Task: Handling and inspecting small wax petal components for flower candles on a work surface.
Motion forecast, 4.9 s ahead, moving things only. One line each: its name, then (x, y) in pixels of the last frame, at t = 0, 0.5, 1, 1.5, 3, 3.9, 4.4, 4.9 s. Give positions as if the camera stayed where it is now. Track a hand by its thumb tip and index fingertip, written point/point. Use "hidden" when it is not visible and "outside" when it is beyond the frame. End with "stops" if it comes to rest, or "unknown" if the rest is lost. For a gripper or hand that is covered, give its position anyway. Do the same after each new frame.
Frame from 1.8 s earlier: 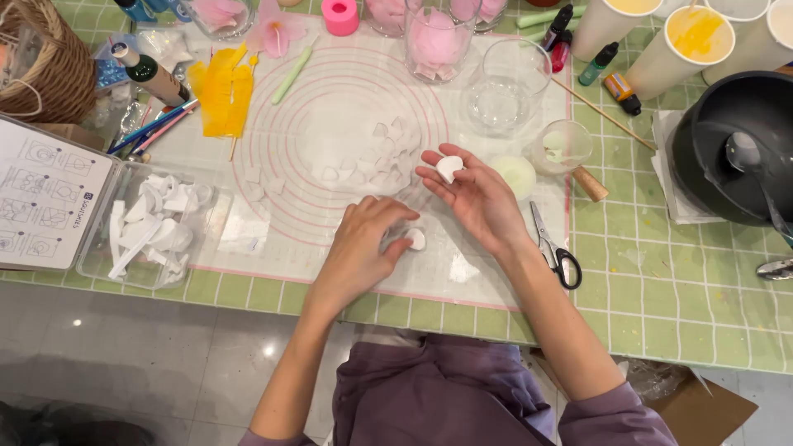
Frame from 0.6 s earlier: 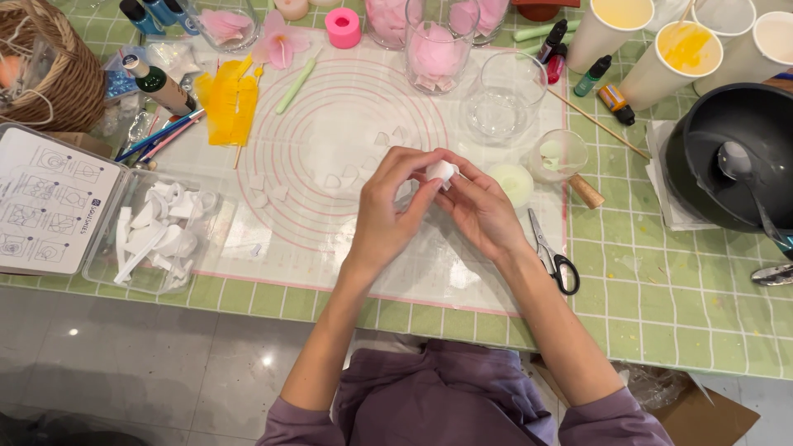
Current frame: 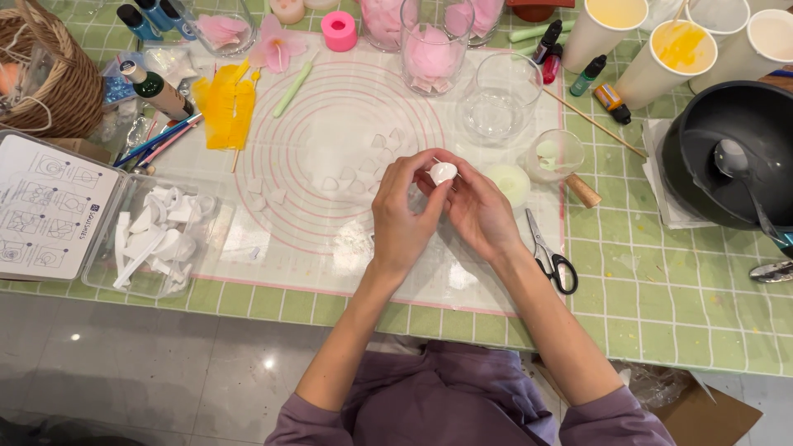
white concave petal mold half: (444, 177) (450, 178) (457, 186) (470, 187) (463, 178) (472, 157) (459, 170) (461, 167)
white convex petal mold half: (442, 171) (445, 176) (456, 176) (463, 180) (461, 184) (471, 168) (457, 177) (458, 174)
left hand: (447, 182)/(435, 155) (448, 191)/(443, 161) (447, 213)/(432, 152) (460, 206)/(466, 180) (471, 188)/(469, 161) (470, 180)/(466, 144) (461, 184)/(453, 170) (462, 178)/(455, 167)
right hand: (466, 160)/(435, 151) (453, 173)/(436, 157) (453, 191)/(450, 159) (469, 199)/(461, 170) (459, 184)/(460, 169) (475, 178)/(509, 107) (469, 182)/(457, 157) (472, 176)/(461, 158)

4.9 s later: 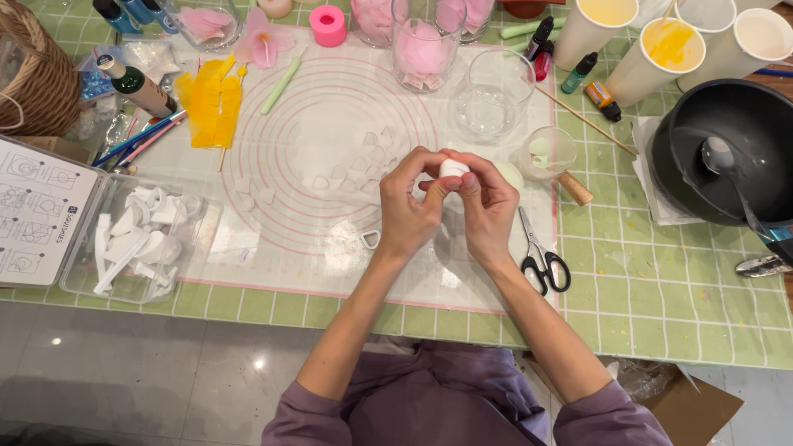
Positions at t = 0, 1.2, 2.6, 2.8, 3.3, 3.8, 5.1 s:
white concave petal mold half: (455, 165) (452, 157) (472, 152) (470, 150) (447, 162) (444, 170) (441, 187)
white convex petal mold half: (452, 172) (450, 165) (426, 190) (435, 245) stops
left hand: (456, 177)/(449, 165) (455, 177)/(451, 152) (433, 202)/(425, 183) (435, 260)/(440, 243) (437, 167)/(437, 150) (427, 168)/(432, 155) (430, 187)/(436, 175)
right hand: (466, 175)/(455, 156) (459, 172)/(455, 146) (497, 149)/(470, 143) (493, 151)/(468, 141) (472, 161)/(447, 152) (466, 166)/(445, 167) (449, 175)/(440, 177)

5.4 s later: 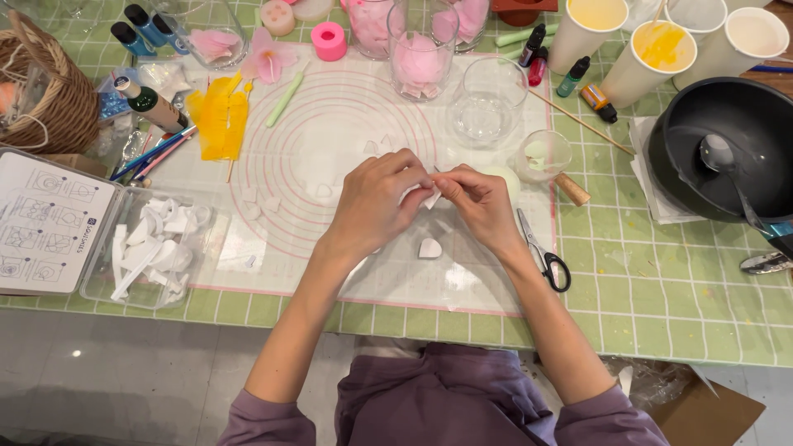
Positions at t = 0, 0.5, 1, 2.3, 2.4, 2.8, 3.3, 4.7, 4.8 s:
white concave petal mold half: (431, 197) (439, 193) hidden hidden hidden (434, 190) (434, 191) (418, 179) (414, 175)
thin translucent white wax petal: (425, 183) (413, 170) (427, 172) (421, 181) (416, 180) (278, 180) (248, 198) (240, 208) (240, 208)
left hand: (426, 192)/(426, 185) (408, 162)/(408, 144) (424, 171)/(427, 148) (416, 183)/(407, 181) (418, 187)/(406, 181) (277, 172)/(271, 168) (241, 198)/(233, 197) (351, 215)/(349, 211) (356, 213)/(357, 208)
right hand: (440, 183)/(429, 179) (455, 169)/(435, 176) (435, 184)/(427, 180) (433, 187)/(427, 187) (431, 190)/(426, 187) (443, 187)/(423, 160) (442, 184)/(424, 165) (388, 182)/(388, 176) (384, 176)/(385, 172)

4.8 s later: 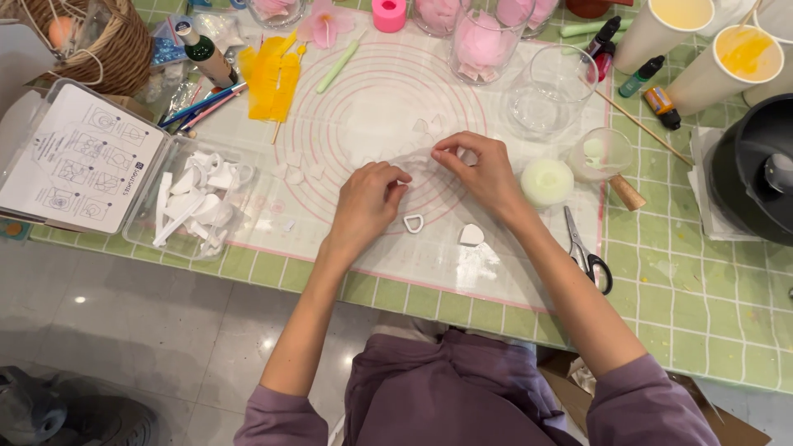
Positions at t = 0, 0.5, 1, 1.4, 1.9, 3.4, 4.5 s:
white concave petal mold half: (467, 157) (469, 156) (469, 155) (471, 156) (471, 160) (485, 169) (483, 179)
left hand: (403, 189)/(405, 185) (402, 182)/(416, 165) (409, 178)/(413, 162) (409, 179)/(414, 167) (408, 172)/(411, 162) (479, 170)/(472, 174) (473, 174)/(468, 170)
right hand: (436, 155)/(437, 151) (439, 147)/(438, 144) (440, 147)/(439, 144) (442, 149)/(440, 144) (444, 152)/(441, 147) (489, 182)/(482, 155) (498, 177)/(477, 161)

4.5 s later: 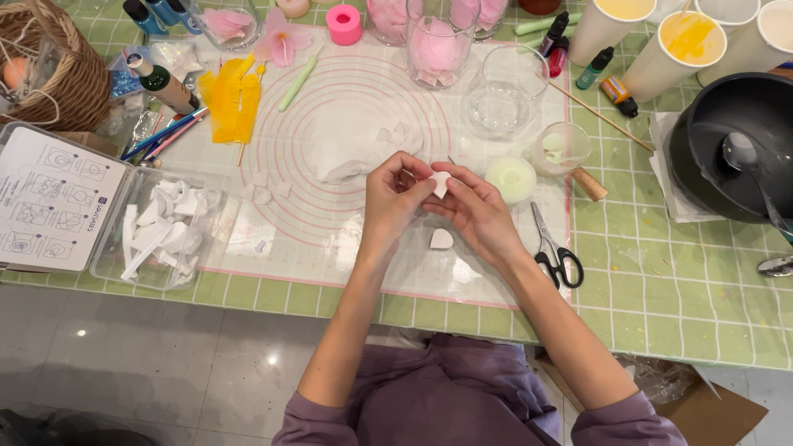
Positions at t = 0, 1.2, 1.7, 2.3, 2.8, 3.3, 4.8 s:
white concave petal mold half: (440, 183) (454, 183) (456, 183) (461, 193) (469, 194) (473, 197) (462, 193)
white convex petal mold half: (441, 239) (451, 179) (450, 180) (458, 184) (469, 190) (472, 192) (461, 199)
left hand: (430, 180)/(424, 176) (452, 197)/(451, 162) (448, 197)/(453, 166) (471, 222)/(455, 151) (477, 201)/(474, 173) (480, 202)/(475, 173) (473, 207)/(463, 192)
right hand: (453, 180)/(433, 166) (473, 176)/(448, 160) (475, 176)/(448, 161) (458, 193)/(447, 171) (466, 198)/(460, 184) stops

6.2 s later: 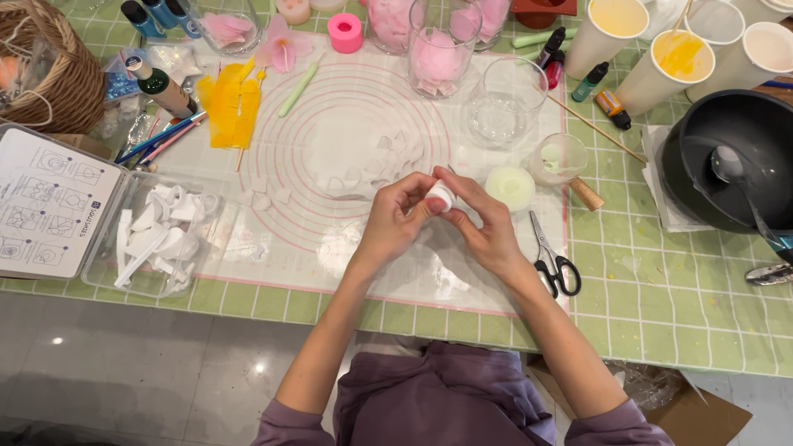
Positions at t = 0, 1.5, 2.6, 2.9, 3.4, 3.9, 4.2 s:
white convex petal mold half: (439, 199) (438, 243) stops
left hand: (441, 196)/(441, 188) (439, 186)/(441, 177) (437, 181)/(436, 179) (437, 181)/(435, 178) (439, 195)/(441, 188) (431, 190)/(437, 183) (450, 195)/(447, 185)
right hand: (443, 213)/(440, 172) (469, 192)/(453, 182) (469, 192)/(450, 190) (467, 188)/(451, 182) (463, 189)/(450, 187) (460, 190)/(451, 183) (465, 186)/(461, 177)

